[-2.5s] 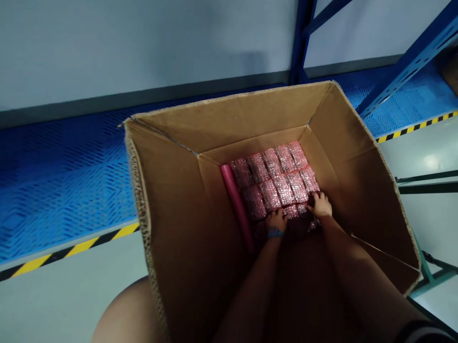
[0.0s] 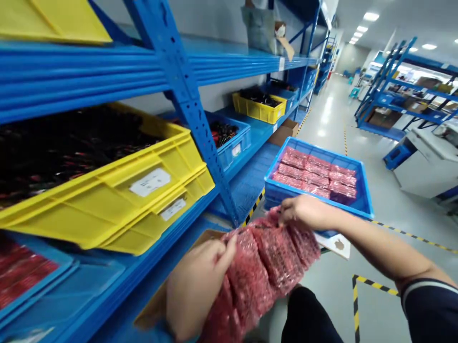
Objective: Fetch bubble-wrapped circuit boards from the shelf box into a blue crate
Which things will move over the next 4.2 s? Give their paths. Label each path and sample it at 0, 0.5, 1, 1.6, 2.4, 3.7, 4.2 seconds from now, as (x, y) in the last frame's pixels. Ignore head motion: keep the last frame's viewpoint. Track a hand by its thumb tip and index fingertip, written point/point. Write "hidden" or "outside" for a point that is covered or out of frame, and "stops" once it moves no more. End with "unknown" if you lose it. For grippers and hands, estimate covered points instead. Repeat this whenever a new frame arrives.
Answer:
bunch of pink bubble-wrapped circuit boards: (258, 264) (335, 141) (332, 156) (334, 156) (332, 158) stops
left hand: (237, 242)/(224, 270) (334, 137)/(325, 147) (328, 165)/(327, 167) (354, 164)/(357, 160) (340, 167)/(341, 163) (323, 167)/(324, 164) (320, 168)/(323, 164)
right hand: (286, 223)/(280, 229) (359, 143)/(349, 147) (360, 162)/(357, 157) (360, 164)/(359, 156) (350, 168)/(343, 158) (339, 168)/(334, 162) (335, 171)/(324, 163)

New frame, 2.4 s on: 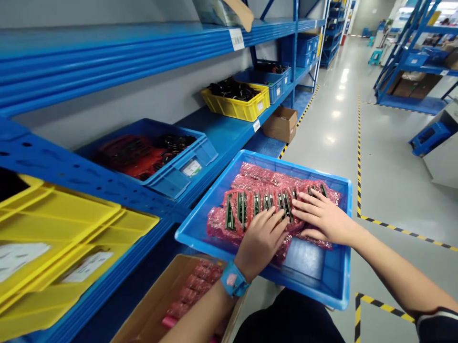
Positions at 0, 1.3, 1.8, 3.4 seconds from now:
left hand: (286, 232)/(290, 222) (250, 237)/(257, 227) (245, 239)/(252, 230) (224, 249)/(201, 222)
right hand: (303, 235)/(292, 214) (281, 237)/(275, 222) (273, 243)/(257, 224) (355, 189)/(342, 173)

